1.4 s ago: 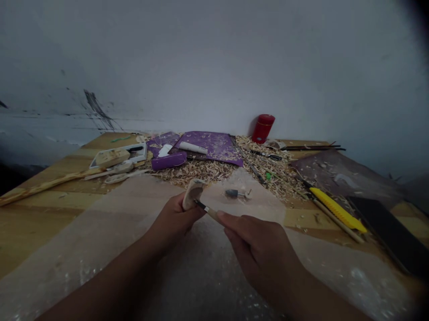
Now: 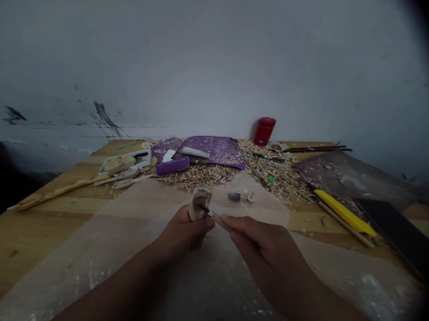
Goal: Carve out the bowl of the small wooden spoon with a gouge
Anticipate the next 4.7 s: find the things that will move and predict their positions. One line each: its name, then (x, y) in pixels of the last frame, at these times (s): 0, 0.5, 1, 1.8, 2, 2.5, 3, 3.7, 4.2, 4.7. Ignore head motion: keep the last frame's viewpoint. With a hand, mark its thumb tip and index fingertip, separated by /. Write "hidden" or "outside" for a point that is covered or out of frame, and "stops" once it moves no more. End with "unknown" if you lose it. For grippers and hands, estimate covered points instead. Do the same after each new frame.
small wooden spoon: (198, 205) (199, 209) (193, 202) (199, 207) (201, 215) (202, 214) (207, 226) (190, 210) (189, 208) (203, 216)
wooden-handled carving gouge: (217, 218) (216, 225) (206, 222) (216, 223) (218, 230) (217, 231) (222, 238) (202, 229) (213, 228) (218, 236)
left hand: (214, 220)/(206, 223) (214, 223)/(209, 223) (212, 212)/(202, 217) (215, 227)/(212, 219) (216, 233)/(216, 221) (195, 205)/(212, 221) (199, 203)/(220, 235) (180, 193)/(206, 218) (181, 190)/(203, 214) (196, 200)/(211, 229)
right hand: (235, 234)/(217, 220) (235, 243)/(214, 230) (218, 243)/(204, 221) (239, 242)/(216, 223) (238, 244)/(215, 233) (239, 250)/(211, 238) (239, 249)/(218, 251) (221, 255)/(204, 233) (228, 242)/(208, 227) (237, 249)/(217, 244)

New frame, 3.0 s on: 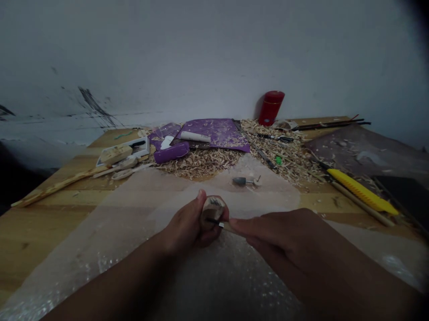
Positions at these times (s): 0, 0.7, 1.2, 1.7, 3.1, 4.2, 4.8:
small wooden spoon: (211, 213) (191, 198) (190, 196) (206, 203) (198, 202) (187, 196) (192, 192)
wooden-handled carving gouge: (228, 226) (205, 217) (218, 217) (224, 223) (214, 222) (198, 214) (216, 205)
left hand: (201, 189)/(226, 222) (179, 180)/(209, 205) (179, 177)/(205, 202) (197, 186)/(215, 216) (190, 181)/(210, 211) (180, 179)/(203, 202) (192, 180)/(205, 195)
right hand: (248, 237)/(225, 240) (228, 243)/(207, 221) (235, 230)/(211, 215) (245, 237)/(223, 232) (233, 232)/(207, 225) (214, 230)/(198, 215) (237, 225)/(219, 208)

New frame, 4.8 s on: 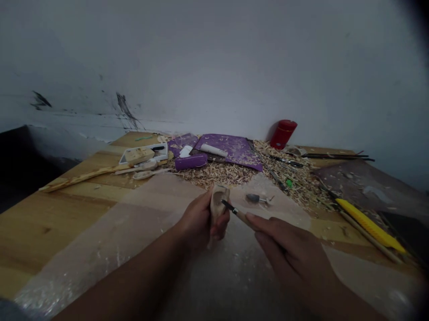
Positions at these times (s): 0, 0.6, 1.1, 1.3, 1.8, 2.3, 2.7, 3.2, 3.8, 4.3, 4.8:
small wooden spoon: (219, 202) (222, 208) (222, 192) (215, 182) (225, 195) stops
wooden-handled carving gouge: (243, 217) (240, 217) (249, 205) (251, 202) (251, 201) (250, 206) (251, 206) (242, 214) (243, 213) (246, 208) (243, 209)
left hand: (219, 190)/(231, 206) (220, 188)/(233, 206) (220, 201)/(224, 184) (219, 192)/(220, 185) (230, 210)/(231, 203) (228, 209)/(230, 194) (228, 208)/(229, 192) (228, 207)/(230, 195) (228, 207)/(230, 197) (228, 207)/(229, 198) (228, 208)/(229, 194)
right hand: (263, 237)/(246, 219) (261, 231)/(243, 216) (264, 219)/(253, 207) (266, 215)/(256, 202) (266, 219)/(254, 203) (264, 224)/(251, 207) (263, 225)/(250, 209) (260, 226)/(248, 211) (261, 225)/(249, 209) (261, 228)/(251, 209) (261, 240)/(248, 216)

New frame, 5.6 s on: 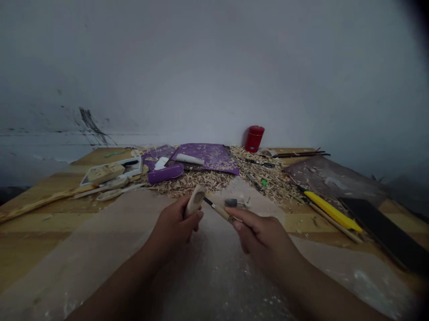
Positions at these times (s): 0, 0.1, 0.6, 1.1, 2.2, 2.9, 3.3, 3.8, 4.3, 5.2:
small wooden spoon: (194, 202) (195, 202) (198, 204) (198, 205) (191, 201) (199, 207) stops
wooden-handled carving gouge: (222, 211) (222, 212) (223, 213) (223, 214) (222, 213) (223, 217) (220, 217) (222, 219) (222, 221) (223, 216)
left hand: (202, 212)/(200, 211) (202, 213)/(200, 212) (202, 216)/(202, 212) (202, 216)/(202, 213) (204, 210)/(194, 218) (205, 218)/(205, 217) unknown
right hand: (237, 223)/(223, 211) (236, 223)/(222, 211) (239, 224)/(223, 213) (238, 222)/(222, 212) (238, 220)/(223, 212) (239, 227)/(222, 216) (236, 226)/(219, 215) (236, 227)/(221, 221) (237, 230)/(220, 225) (239, 224)/(221, 215)

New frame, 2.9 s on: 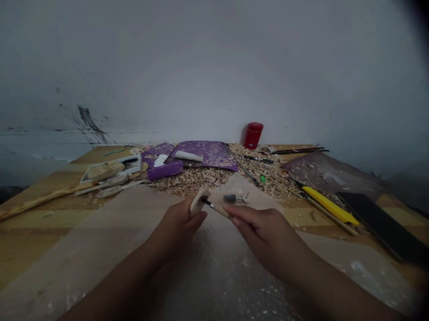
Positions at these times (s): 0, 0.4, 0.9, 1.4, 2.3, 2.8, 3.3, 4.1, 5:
small wooden spoon: (198, 202) (198, 203) (198, 204) (198, 205) (197, 205) (194, 210) (198, 212) (198, 211) (197, 207)
wooden-handled carving gouge: (221, 210) (218, 211) (220, 212) (220, 214) (221, 210) (221, 211) (220, 217) (219, 217) (213, 216)
right hand: (237, 220)/(220, 209) (233, 219)/(217, 209) (233, 221)/(219, 215) (235, 223)/(218, 219) (237, 217)/(219, 209) (236, 218)/(220, 212) (236, 224)/(220, 218) (236, 228)/(219, 218) (235, 230)/(220, 220)

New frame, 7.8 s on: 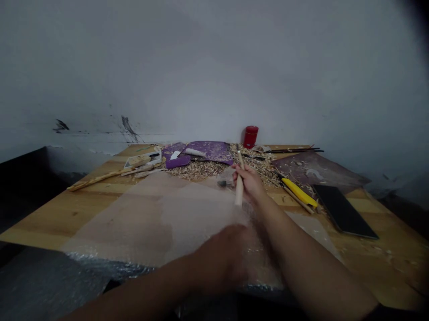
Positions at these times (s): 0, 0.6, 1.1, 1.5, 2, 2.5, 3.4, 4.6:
small wooden spoon: (239, 188) (238, 191) (237, 194) (238, 194) (245, 210) (245, 203) (246, 190) hidden
wooden-handled carving gouge: (242, 163) (241, 164) (241, 165) (241, 166) (230, 181) (239, 174) (258, 161) hidden
small grey cap-like piece: (222, 183) (222, 183) (222, 183) (222, 183) (223, 183) (232, 175) (248, 159) hidden
left hand: (249, 268)/(252, 233) (204, 215)/(211, 191) (178, 190)/(176, 175) (177, 188)/(174, 178) (217, 233)/(225, 207) (217, 231)/(225, 207) (228, 189)/(226, 176) (184, 189)/(180, 186)

